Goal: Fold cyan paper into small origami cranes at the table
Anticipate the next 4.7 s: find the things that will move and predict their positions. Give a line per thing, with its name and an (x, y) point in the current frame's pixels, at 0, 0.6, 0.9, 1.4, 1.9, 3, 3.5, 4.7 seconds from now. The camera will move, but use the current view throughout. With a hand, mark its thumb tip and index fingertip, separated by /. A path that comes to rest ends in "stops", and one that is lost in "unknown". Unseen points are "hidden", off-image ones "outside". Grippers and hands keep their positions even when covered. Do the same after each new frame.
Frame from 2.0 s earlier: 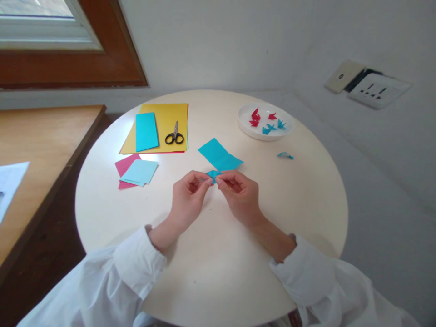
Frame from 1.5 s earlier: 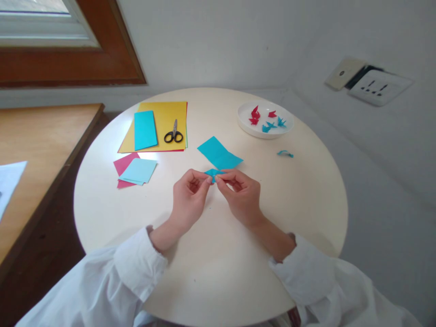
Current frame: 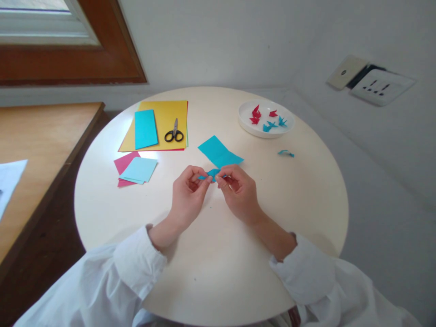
left hand: (216, 176)/(206, 178) (216, 178)/(205, 179) (216, 176)/(196, 173) (214, 175)/(208, 168) (214, 178)/(207, 169) (214, 178)/(213, 181) (215, 179)/(214, 174) (214, 176)/(213, 174)
right hand: (218, 177)/(218, 181) (216, 176)/(222, 174) (216, 176)/(221, 168) (216, 175)/(223, 166) (216, 177)/(211, 174) (216, 178)/(213, 181) (217, 179)/(212, 177) (218, 180)/(208, 180)

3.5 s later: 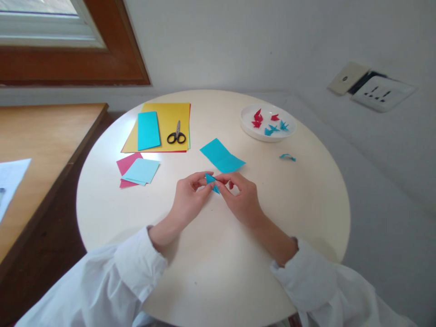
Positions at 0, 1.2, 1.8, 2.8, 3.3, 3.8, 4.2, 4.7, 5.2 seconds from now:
left hand: (218, 182)/(216, 176) (216, 179)/(215, 177) (218, 181)/(213, 174) (219, 188)/(216, 184) (215, 184)/(214, 186) (218, 183)/(214, 187) (216, 183)/(212, 188) (217, 181)/(208, 182) (218, 179)/(205, 181)
right hand: (219, 182)/(214, 180) (220, 183)/(210, 183) (215, 185)/(216, 186) (218, 182)/(218, 184) (218, 181)/(217, 182) (216, 182)/(216, 183) (216, 182)/(216, 184) (216, 184)/(217, 186) (215, 182)/(221, 167)

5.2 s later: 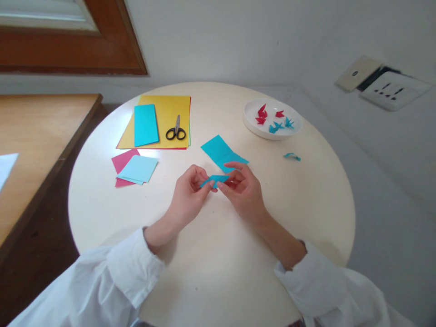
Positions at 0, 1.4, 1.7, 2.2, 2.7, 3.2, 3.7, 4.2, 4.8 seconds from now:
left hand: (221, 180)/(207, 181) (218, 184)/(211, 195) (219, 184)/(213, 196) (222, 181)/(217, 194) (220, 179)/(217, 178) (222, 179)/(217, 179) (221, 181)/(216, 182) (219, 181)/(216, 184) (219, 181)/(215, 186)
right hand: (217, 183)/(224, 166) (220, 180)/(226, 185) (220, 180)/(225, 184) (221, 178)/(227, 183) (222, 181)/(221, 181) (223, 180)/(220, 179) (222, 180)/(220, 180) (220, 182)/(220, 182) (219, 183)/(220, 183)

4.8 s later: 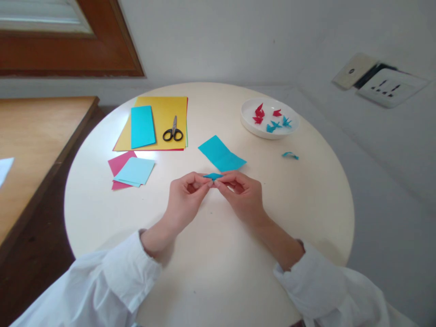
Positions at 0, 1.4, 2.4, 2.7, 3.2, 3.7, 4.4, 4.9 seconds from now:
left hand: (216, 182)/(212, 187) (214, 179)/(211, 181) (214, 179)/(209, 183) (214, 179)/(207, 180) (217, 177)/(203, 180) (220, 179)/(218, 178) (215, 178)/(218, 181) (207, 171)/(213, 185)
right hand: (216, 184)/(217, 184) (215, 180)/(218, 181) (215, 179)/(220, 181) (214, 178)/(223, 175) (215, 178)/(227, 172) (217, 176)/(228, 173) (216, 176)/(219, 177) (216, 176)/(219, 177)

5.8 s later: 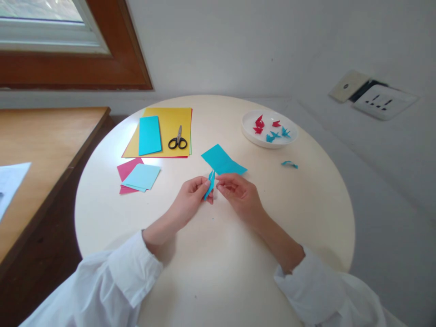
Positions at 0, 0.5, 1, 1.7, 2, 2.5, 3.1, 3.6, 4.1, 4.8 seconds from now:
left hand: (215, 181)/(211, 194) (214, 186)/(211, 176) (215, 185)/(211, 180) (219, 186)/(214, 185) (218, 187)/(214, 187) (215, 184)/(213, 186) (216, 184)/(213, 186) (217, 183)/(211, 186) (220, 183)/(202, 179) (216, 186)/(214, 191)
right hand: (217, 187)/(215, 180) (213, 192)/(213, 189) (215, 187)/(217, 187) (219, 185)/(218, 186) (219, 185)/(217, 186) (219, 184)/(217, 185) (218, 184)/(217, 186) (218, 184)/(218, 185) (218, 183)/(232, 181) (214, 188)/(229, 181)

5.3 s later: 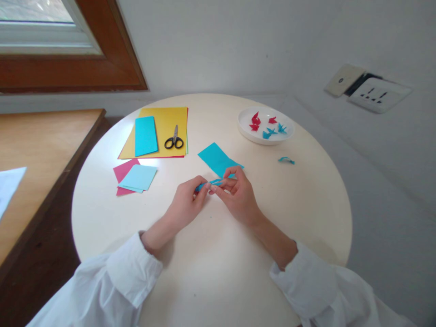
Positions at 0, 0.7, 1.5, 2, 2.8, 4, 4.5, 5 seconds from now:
left hand: (210, 185)/(210, 194) (212, 184)/(206, 196) (211, 180)/(205, 193) (212, 179)/(207, 193) (213, 182)/(210, 193) (212, 183)/(209, 184) (212, 183)/(209, 182) (216, 186)/(213, 182)
right hand: (210, 186)/(225, 179) (215, 182)/(226, 179) (220, 177)/(226, 176) (212, 186)/(213, 190) (214, 185)/(212, 187) (215, 185)/(214, 187) (215, 182)/(213, 183) (218, 183)/(215, 185)

